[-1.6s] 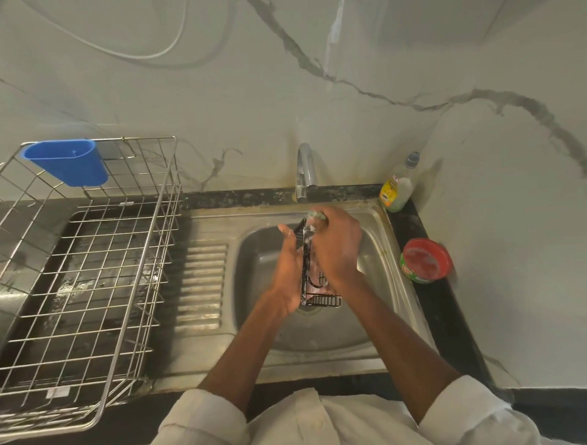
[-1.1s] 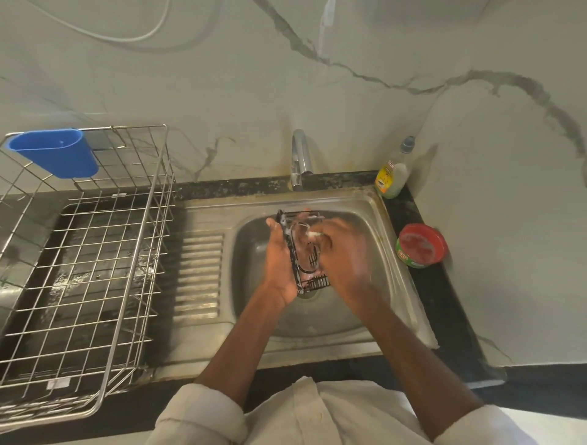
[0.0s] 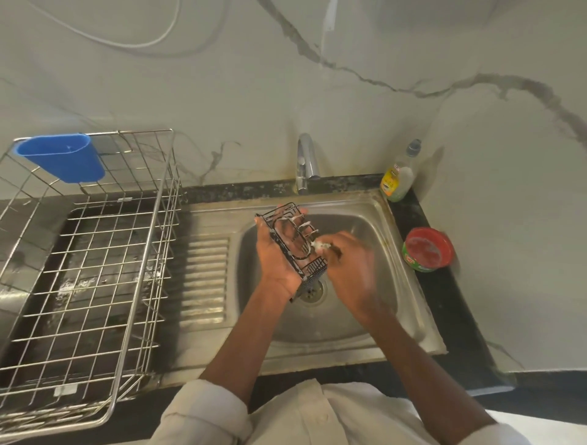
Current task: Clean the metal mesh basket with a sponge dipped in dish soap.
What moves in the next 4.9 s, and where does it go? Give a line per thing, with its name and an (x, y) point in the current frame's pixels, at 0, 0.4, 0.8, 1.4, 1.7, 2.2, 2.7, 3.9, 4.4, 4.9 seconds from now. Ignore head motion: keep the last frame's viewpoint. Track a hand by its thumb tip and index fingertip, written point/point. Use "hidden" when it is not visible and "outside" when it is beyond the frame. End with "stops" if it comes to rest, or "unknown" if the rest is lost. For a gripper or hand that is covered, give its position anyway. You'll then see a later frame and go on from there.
black wire mesh basket: (293, 248) (297, 244) (281, 246) (285, 254) (278, 253) (275, 258) (286, 253) (309, 266) (306, 262) (285, 264)
small soapy green sponge: (321, 246) (311, 235) (305, 252) (300, 266) (301, 265) (298, 282) (282, 272) (308, 222) (300, 229) (306, 252)
left hand: (265, 218)/(309, 215) (266, 218)/(303, 208) (246, 225)/(280, 213) (244, 238)/(275, 226) (234, 245)/(264, 227) (226, 252)/(255, 232) (249, 243)/(290, 230) (285, 233)/(325, 236) (286, 227)/(322, 228) (250, 235)/(301, 233)
right hand: (327, 249)/(316, 236) (315, 239)/(307, 233) (317, 256)/(303, 250) (318, 265)/(307, 252) (301, 271)/(296, 262) (307, 285)/(298, 279) (297, 272)/(283, 266) (313, 223)/(305, 216) (301, 226)/(294, 221) (313, 255)/(299, 246)

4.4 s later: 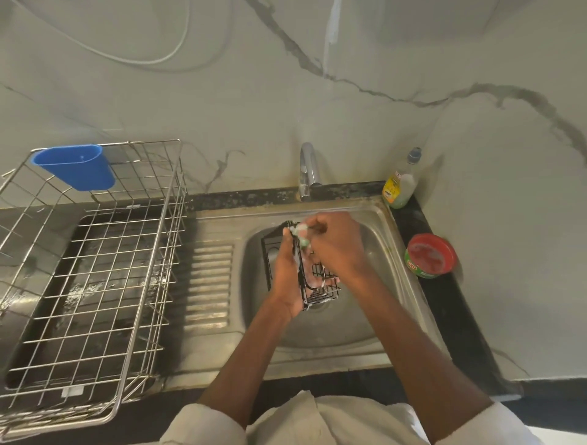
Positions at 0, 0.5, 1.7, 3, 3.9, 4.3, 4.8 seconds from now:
black wire mesh basket: (307, 267) (287, 269) (280, 264) (300, 265) (305, 262) (312, 267) (306, 271)
small soapy green sponge: (302, 234) (308, 257) (304, 259) (332, 261) (330, 256) (320, 261) (313, 251)
left hand: (288, 232)/(323, 234) (253, 241)/(302, 238) (256, 249)/(276, 234) (260, 268)/(249, 279) (267, 250)/(267, 261) (268, 259)/(271, 265) (264, 258)/(261, 262)
right hand: (302, 231)/(296, 227) (315, 260)/(301, 251) (316, 253)/(306, 244) (336, 260)/(328, 256) (336, 258)/(325, 249) (326, 262)/(317, 256) (318, 248)/(313, 241)

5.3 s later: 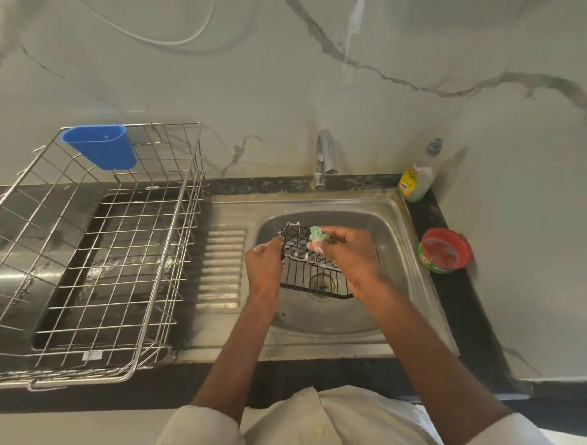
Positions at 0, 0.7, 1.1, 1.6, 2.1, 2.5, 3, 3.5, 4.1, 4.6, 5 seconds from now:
black wire mesh basket: (319, 261) (320, 261) (328, 264) (337, 257) (337, 251) (336, 244) (346, 264) (342, 255) (337, 246) (341, 244) (336, 239)
small soapy green sponge: (317, 237) (296, 245) (310, 237) (333, 221) (323, 239) (315, 239) (329, 226) (326, 239) (336, 240) (316, 239) (346, 235)
left hand: (284, 240)/(284, 246) (282, 239)/(281, 249) (291, 228)/(290, 240) (296, 228)/(296, 238) (288, 231)/(288, 235) (282, 235)/(284, 242) (295, 247)/(298, 254) (287, 237)/(291, 241) (287, 231)/(289, 234) stops
right hand: (317, 246)/(317, 231) (303, 244)/(297, 241) (314, 241)/(304, 228) (332, 224)/(325, 219) (335, 238)/(325, 233) (332, 244)/(321, 235) (335, 225)/(329, 220) (330, 241)/(323, 239) (345, 243)/(333, 236) (329, 248)/(316, 241) (355, 242)/(343, 235)

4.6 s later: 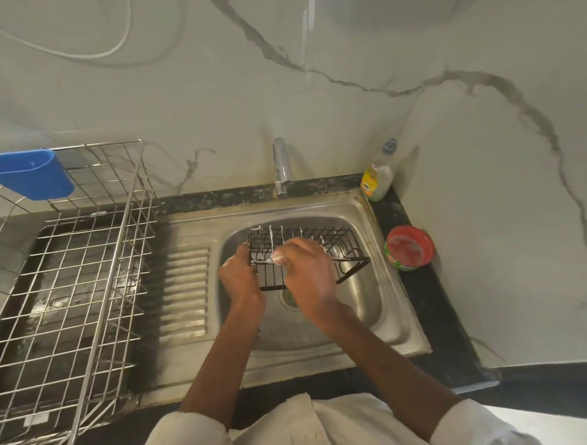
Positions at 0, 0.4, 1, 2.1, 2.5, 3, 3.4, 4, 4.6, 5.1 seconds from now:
black wire mesh basket: (305, 256) (300, 251) (313, 256) (302, 259) (295, 267) (287, 276) (285, 274) (288, 265) (274, 255) (256, 250)
small soapy green sponge: (278, 256) (309, 247) (318, 223) (321, 252) (356, 259) (302, 282) (325, 260) (314, 246) (286, 265) (261, 258)
left hand: (250, 250)/(253, 254) (251, 249)/(252, 251) (263, 244)/(266, 251) (253, 252)/(255, 253) (246, 258)/(248, 259) (237, 260)/(241, 263) (233, 250)/(234, 248) (233, 211)/(229, 222) (236, 235)/(269, 230) (217, 233)/(252, 223)
right hand: (292, 263)/(278, 258) (318, 254)/(306, 248) (322, 231)/(315, 222) (330, 260)/(314, 254) (360, 274)/(343, 265) (313, 288)/(301, 284) (330, 263)/(324, 258) (318, 250)/(310, 246) (296, 271)/(289, 258) (275, 261)/(267, 264)

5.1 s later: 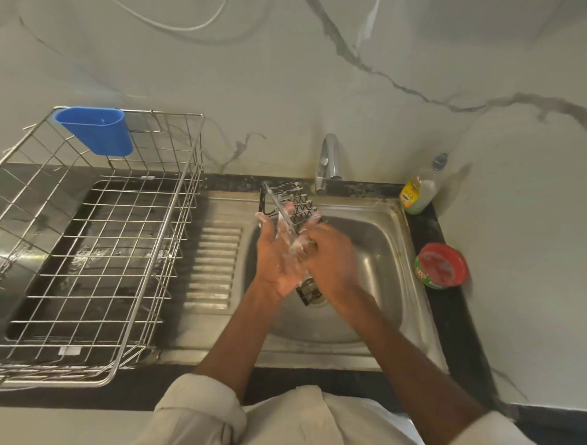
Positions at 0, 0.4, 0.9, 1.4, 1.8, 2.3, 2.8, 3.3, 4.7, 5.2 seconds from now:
black wire mesh basket: (293, 237) (300, 236) (303, 237) (301, 243) (306, 248) (311, 248) (317, 251) (318, 252) (315, 259) (312, 266)
small soapy green sponge: (299, 245) (298, 230) (309, 248) (333, 262) (332, 249) (330, 256) (329, 220) (343, 267) (308, 244) (304, 241)
left hand: (262, 213)/(294, 211) (263, 214)/(300, 215) (277, 214)/(304, 215) (267, 215)/(297, 216) (264, 217)/(301, 214) (271, 223)/(309, 220) (287, 211)/(325, 220) (284, 210)/(325, 224) (278, 208)/(333, 230) (281, 210)/(336, 234)
right hand: (312, 251)/(304, 251) (308, 241)/(297, 240) (314, 253)/(305, 253) (346, 265)/(335, 260) (345, 256)/(335, 249) (349, 261)/(342, 254) (337, 219)/(331, 215) (355, 269)/(347, 264) (318, 242)/(305, 232) (320, 249)/(306, 242)

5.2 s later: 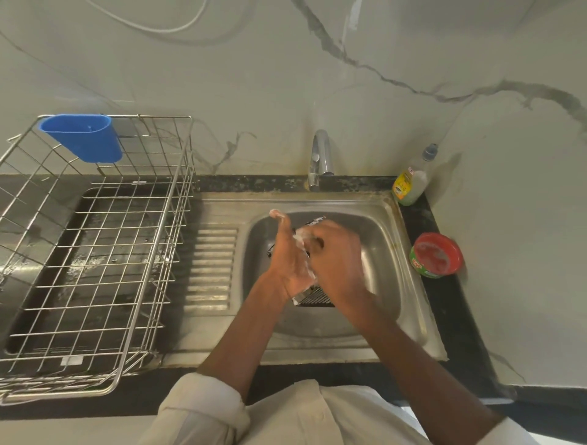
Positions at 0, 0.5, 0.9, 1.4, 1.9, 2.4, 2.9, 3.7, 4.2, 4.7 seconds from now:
black wire mesh basket: (309, 263) (305, 272) (307, 250) (302, 242) (309, 242) (315, 253) (309, 248) stops
small soapy green sponge: (300, 239) (306, 258) (305, 269) (313, 259) (303, 241) (326, 222) (327, 260) (313, 248) (333, 242) (328, 245)
left hand: (275, 209)/(331, 230) (282, 215)/(334, 241) (273, 207)/(322, 227) (261, 206)/(313, 217) (290, 214)/(328, 225) (285, 215)/(330, 229) (270, 210)/(320, 220) (282, 210)/(334, 226) (272, 211)/(321, 218) (275, 207)/(324, 220)
right hand: (316, 245)/(302, 240) (317, 261)/(304, 262) (319, 269)/(308, 270) (322, 264)/(309, 250) (309, 243)/(302, 242) (328, 228)/(321, 221) (343, 265)/(329, 259) (326, 258)/(314, 251) (344, 246)/(331, 237) (338, 254)/(325, 238)

